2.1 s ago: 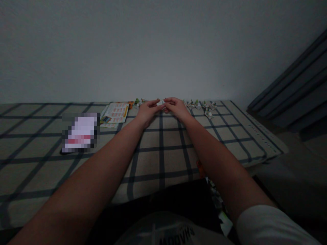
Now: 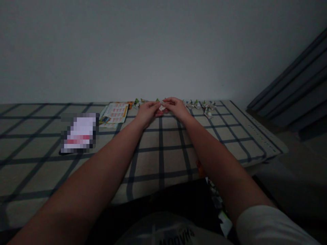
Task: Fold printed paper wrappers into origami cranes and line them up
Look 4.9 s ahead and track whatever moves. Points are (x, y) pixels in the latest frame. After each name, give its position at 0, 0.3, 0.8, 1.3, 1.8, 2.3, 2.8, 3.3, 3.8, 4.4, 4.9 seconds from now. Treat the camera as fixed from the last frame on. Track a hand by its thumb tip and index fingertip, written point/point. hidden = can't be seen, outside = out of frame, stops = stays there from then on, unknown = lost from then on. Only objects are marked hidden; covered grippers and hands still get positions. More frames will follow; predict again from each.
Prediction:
printed paper origami crane: (162, 108) (162, 108) (159, 103) (159, 101) (161, 101) (160, 100) (159, 101) stops
left hand: (163, 103)/(163, 105) (162, 103)/(161, 105) (153, 95)/(152, 98) (149, 94)/(148, 96) (159, 98)/(157, 97) (162, 102)/(158, 98) (163, 104)/(159, 99) (161, 102)/(157, 98) (158, 99)/(155, 98) (155, 96)/(155, 98) (151, 93)/(154, 98)
right hand: (161, 104)/(162, 103) (161, 104)/(163, 104) (163, 101)/(165, 101) (165, 99)/(168, 100) (166, 100)/(169, 101) (161, 104)/(160, 101) (161, 104)/(160, 105) (160, 102)/(162, 105) (158, 105)/(161, 109) stops

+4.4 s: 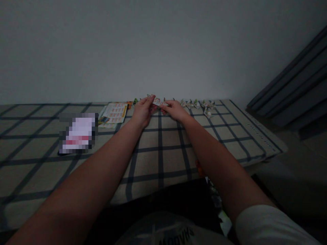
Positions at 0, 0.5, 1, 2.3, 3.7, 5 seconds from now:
printed paper origami crane: (159, 102) (158, 103) (160, 101) (160, 105) (160, 106) (168, 102)
left hand: (154, 95)/(154, 98) (151, 93)/(153, 98) (157, 97)/(158, 101) (159, 104)/(160, 101) (158, 106)/(161, 104) (165, 102)/(163, 99)
right hand: (158, 106)/(162, 111) (159, 107)/(161, 111) (160, 105)/(165, 109) (160, 103)/(160, 106) (162, 105)/(164, 110) (172, 105)/(172, 107)

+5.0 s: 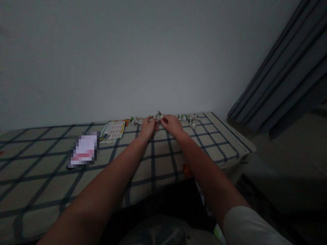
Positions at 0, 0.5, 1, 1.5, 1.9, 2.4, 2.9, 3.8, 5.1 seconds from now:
printed paper origami crane: (159, 118) (184, 125) (183, 125) (186, 124) stops
printed paper wrapper with green header: (114, 130) (114, 130) (114, 130) (114, 130) (114, 130) (111, 129) (111, 124) (153, 121) (154, 127)
left hand: (156, 119)/(154, 116) (182, 129)/(183, 126) (181, 129)/(183, 126) (154, 126)/(157, 122) (121, 132)/(124, 126) (114, 137)/(115, 131) (116, 135)/(116, 127) (146, 122)/(145, 124) (148, 120)/(149, 119)
right hand: (162, 121)/(162, 123) (187, 124)/(186, 126) (186, 125)/(186, 125) (159, 122)/(158, 123) (127, 127)/(126, 127) (120, 132)/(123, 128) (123, 128)/(121, 129) (159, 113)/(159, 112) (155, 116)/(156, 115)

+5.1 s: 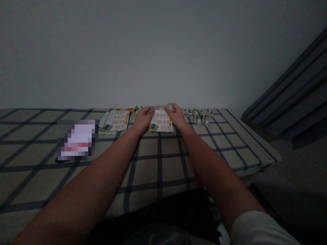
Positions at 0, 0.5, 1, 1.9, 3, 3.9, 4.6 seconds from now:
printed paper wrapper with green header: (161, 120) (162, 118) (161, 116) (159, 107) (160, 111) (162, 111) (161, 116)
left hand: (156, 111)/(156, 110) (157, 113)/(156, 112) (156, 113)/(155, 111) (151, 103)/(154, 106) (156, 108)/(157, 109) (160, 114)/(161, 113) (160, 113)/(159, 114)
right hand: (164, 107)/(165, 106) (165, 106)/(164, 106) (166, 104)/(165, 105) (162, 109)/(163, 111) (165, 105)/(167, 111) (169, 102)/(169, 107) (163, 106)/(166, 110)

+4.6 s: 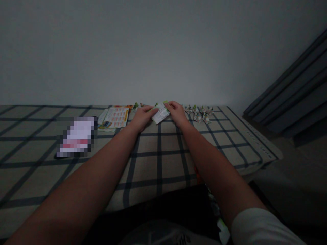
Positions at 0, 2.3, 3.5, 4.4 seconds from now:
printed paper wrapper with green header: (160, 113) (159, 109) (155, 104) (160, 109)
left hand: (159, 110)/(159, 111) (157, 108)/(150, 116) (153, 105)/(150, 113) (158, 109)/(157, 112)
right hand: (163, 103)/(165, 107) (163, 104)/(163, 105) (162, 109)/(162, 107) (163, 105)/(164, 106)

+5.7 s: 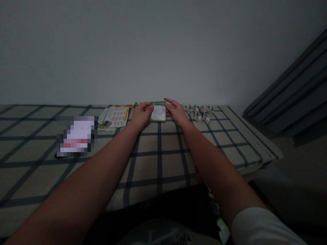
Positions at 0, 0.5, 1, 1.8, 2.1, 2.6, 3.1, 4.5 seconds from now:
printed paper wrapper with green header: (158, 112) (159, 108) (158, 107) (156, 106) (158, 108) (159, 111) (154, 105) (159, 110)

